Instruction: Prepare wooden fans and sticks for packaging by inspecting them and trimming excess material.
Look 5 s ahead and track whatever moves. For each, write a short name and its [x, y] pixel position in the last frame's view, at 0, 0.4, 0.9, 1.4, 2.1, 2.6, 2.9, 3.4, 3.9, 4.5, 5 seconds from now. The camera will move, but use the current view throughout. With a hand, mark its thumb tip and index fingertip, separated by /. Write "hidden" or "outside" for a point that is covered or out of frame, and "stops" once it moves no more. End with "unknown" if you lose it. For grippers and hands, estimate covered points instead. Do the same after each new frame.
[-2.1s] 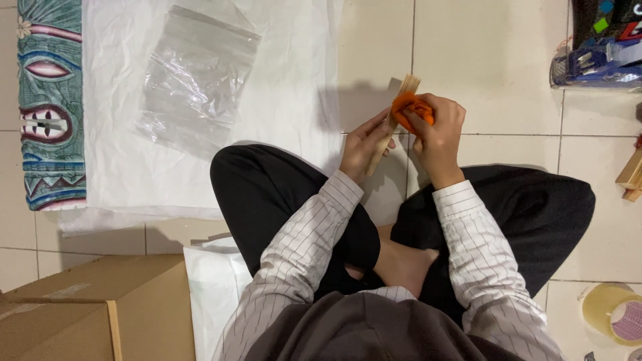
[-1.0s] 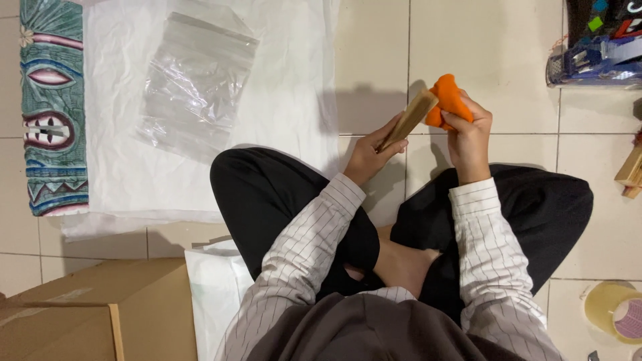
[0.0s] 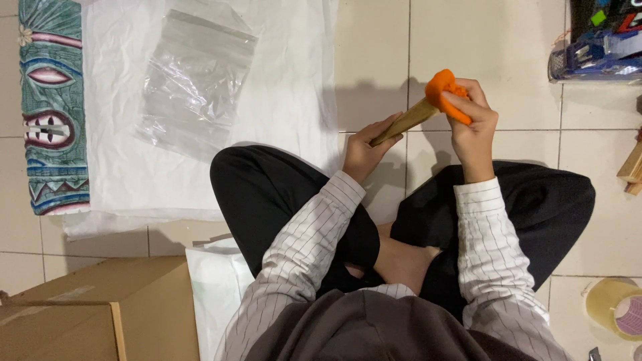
folded wooden hand fan: [405, 121] [400, 120] [405, 120] [403, 119] [396, 114] [409, 115] [407, 123] [409, 130] [380, 108] [372, 112] [366, 104]
orange cloth: [446, 95] [445, 99] [456, 91] [455, 102] [464, 96] [433, 105] [432, 106] [445, 101] [442, 103] [411, 119] [412, 115]
left hand: [405, 138]/[399, 113] [398, 136]/[392, 113] [402, 137]/[397, 113] [402, 137]/[394, 114] [392, 131]/[387, 108] [408, 137]/[387, 98] [399, 121]/[402, 110] [403, 128]/[407, 141] [378, 108]/[381, 113] [372, 113]/[376, 117] [370, 110]/[376, 112]
right hand: [444, 102]/[437, 96] [442, 102]/[437, 99] [453, 101]/[446, 91] [458, 112]/[451, 104] [464, 109]/[460, 99] [435, 92]/[423, 99] [436, 93]/[422, 96] [453, 100]/[446, 99] [441, 101]/[452, 95] [410, 116]/[417, 114] [411, 112]/[416, 109]

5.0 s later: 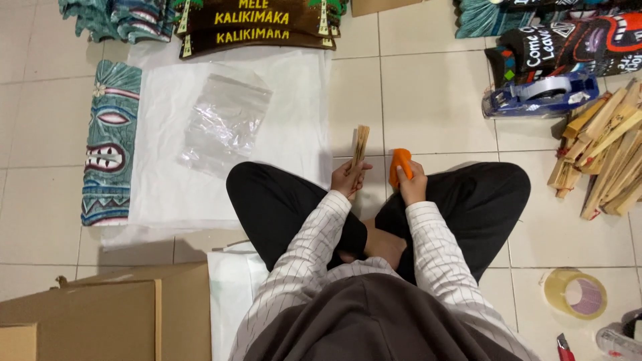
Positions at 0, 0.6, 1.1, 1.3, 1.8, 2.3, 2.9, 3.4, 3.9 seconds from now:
folded wooden hand fan: [358, 157] [370, 155] [375, 156] [371, 157] [368, 168] [373, 171] [368, 166] [364, 158] [354, 154]
orange cloth: [400, 166] [391, 151] [394, 152] [390, 151] [387, 150] [417, 139] [399, 144] [383, 148] [367, 169]
left hand: [362, 162]/[368, 164] [369, 154]/[369, 145] [370, 154]/[371, 142] [369, 156]/[375, 155] [366, 162]/[375, 167] [370, 165]/[375, 172] [365, 159]/[373, 164] [362, 154]/[370, 163] [350, 150]/[359, 155]
right hand: [399, 164]/[404, 161] [390, 152]/[392, 143] [390, 154]/[393, 142] [386, 153]/[389, 144] [392, 151]/[379, 154] [423, 146]/[405, 133] [410, 151]/[393, 149] [393, 162]/[381, 156] [378, 174]/[366, 177]

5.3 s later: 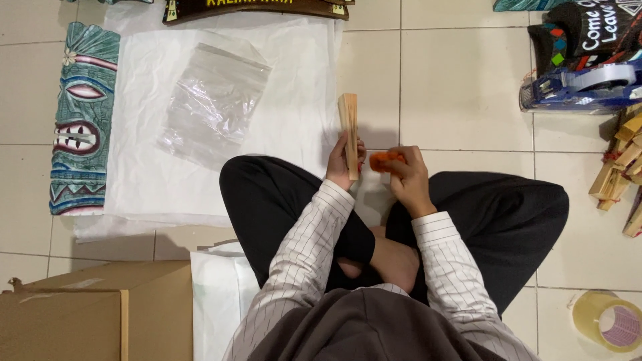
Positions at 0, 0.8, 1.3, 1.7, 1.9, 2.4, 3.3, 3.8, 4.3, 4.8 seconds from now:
folded wooden hand fan: [350, 134] [348, 138] [354, 134] [349, 134] [347, 133] [344, 132] [355, 135] [353, 135] [375, 145] [384, 153]
orange cloth: [385, 160] [369, 183] [425, 145] [412, 144] [398, 145] [392, 147] [405, 146] [374, 167] [400, 146] [430, 132]
left hand: [347, 133]/[356, 135] [341, 133]/[352, 131] [346, 132]/[350, 127] [342, 133]/[347, 128] [343, 133]/[345, 129] [355, 129]/[340, 128] [356, 135]/[356, 128] [353, 137]/[354, 130] [371, 144]/[374, 142] [383, 149]/[386, 149]
right hand: [396, 166]/[383, 169] [379, 179]/[370, 192] [421, 153]/[422, 136] [410, 159]/[405, 140] [404, 160]/[391, 145] [396, 165]/[386, 143] [407, 158]/[401, 139] [380, 171]/[370, 169] [411, 153]/[398, 153] [437, 147]/[424, 131]

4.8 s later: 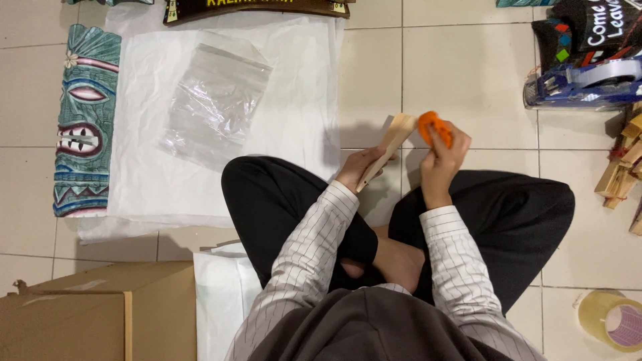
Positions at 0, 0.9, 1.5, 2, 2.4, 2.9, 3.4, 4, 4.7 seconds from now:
folded wooden hand fan: [386, 151] [401, 165] [393, 140] [394, 141] [390, 147] [398, 145] [377, 158] [370, 139] [358, 137]
orange cloth: [433, 129] [437, 130] [453, 130] [422, 126] [403, 127] [438, 124] [394, 128] [361, 156] [362, 167]
left hand: [386, 147]/[388, 147] [401, 167]/[397, 157] [390, 149]/[385, 132] [389, 151]/[388, 137] [389, 151]/[389, 137] [393, 154]/[393, 138] [378, 145]/[377, 137] [362, 137]/[367, 128] [354, 138]/[358, 128]
right hand: [440, 145]/[427, 129] [441, 145]/[434, 130] [456, 139]/[457, 123] [417, 143]/[419, 120] [424, 144]/[403, 135] [444, 141]/[440, 122] [402, 148]/[391, 135] [381, 166]/[364, 167] [385, 174]/[366, 174]

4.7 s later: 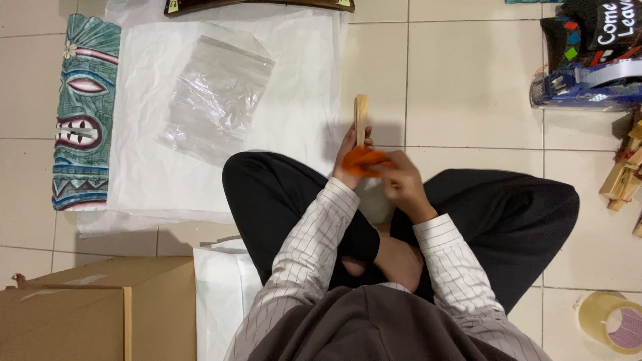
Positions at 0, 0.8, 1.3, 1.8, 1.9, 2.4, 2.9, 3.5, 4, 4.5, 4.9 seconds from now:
folded wooden hand fan: [361, 132] [352, 129] [340, 130] [351, 127] [349, 128] [347, 127] [353, 130] [335, 133] [354, 130] [386, 149] [395, 162]
orange cloth: [365, 162] [404, 144] [388, 154] [389, 150] [394, 151] [379, 150] [378, 147] [387, 164] [389, 165] [406, 140] [434, 129]
left hand: [357, 134]/[361, 123] [355, 128]/[336, 121] [344, 127]/[321, 122] [353, 126]/[336, 116] [353, 128]/[333, 118] [355, 127]/[326, 119] [360, 131]/[337, 120] [339, 127]/[319, 126] [358, 131]/[343, 121] [390, 145]/[390, 131] [396, 159]/[403, 149]
right hand: [388, 170]/[369, 170] [408, 154]/[414, 136] [391, 162]/[390, 147] [397, 149]/[393, 140] [394, 151]/[395, 141] [392, 156]/[384, 160] [388, 164]/[375, 150] [404, 166]/[388, 167] [405, 168]/[387, 167] [418, 151]/[402, 141] [439, 141]/[430, 124]

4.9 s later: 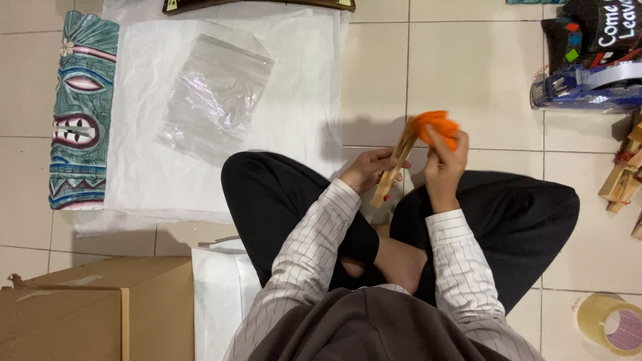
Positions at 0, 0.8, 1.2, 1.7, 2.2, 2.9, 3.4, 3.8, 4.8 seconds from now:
folded wooden hand fan: [395, 162] [397, 157] [394, 153] [397, 141] [408, 152] [406, 165] stops
orange cloth: [435, 129] [446, 124] [444, 124] [419, 138] [423, 137] [419, 145] [414, 152] [421, 146] [425, 145]
left hand: [397, 159]/[404, 149] [404, 160]/[395, 142] [399, 158]/[392, 138] [400, 155]/[391, 141] [409, 170]/[405, 149] [408, 179]/[406, 168] [406, 171]/[406, 159] [404, 169]/[405, 153] [409, 172]/[408, 151]
right hand: [440, 141]/[431, 124] [449, 140]/[445, 120] [444, 143]/[439, 124] [431, 129]/[428, 121] [407, 149]/[420, 130] [409, 170]/[415, 147] [405, 178]/[408, 155] [415, 185]/[420, 144] [431, 153]/[427, 137]

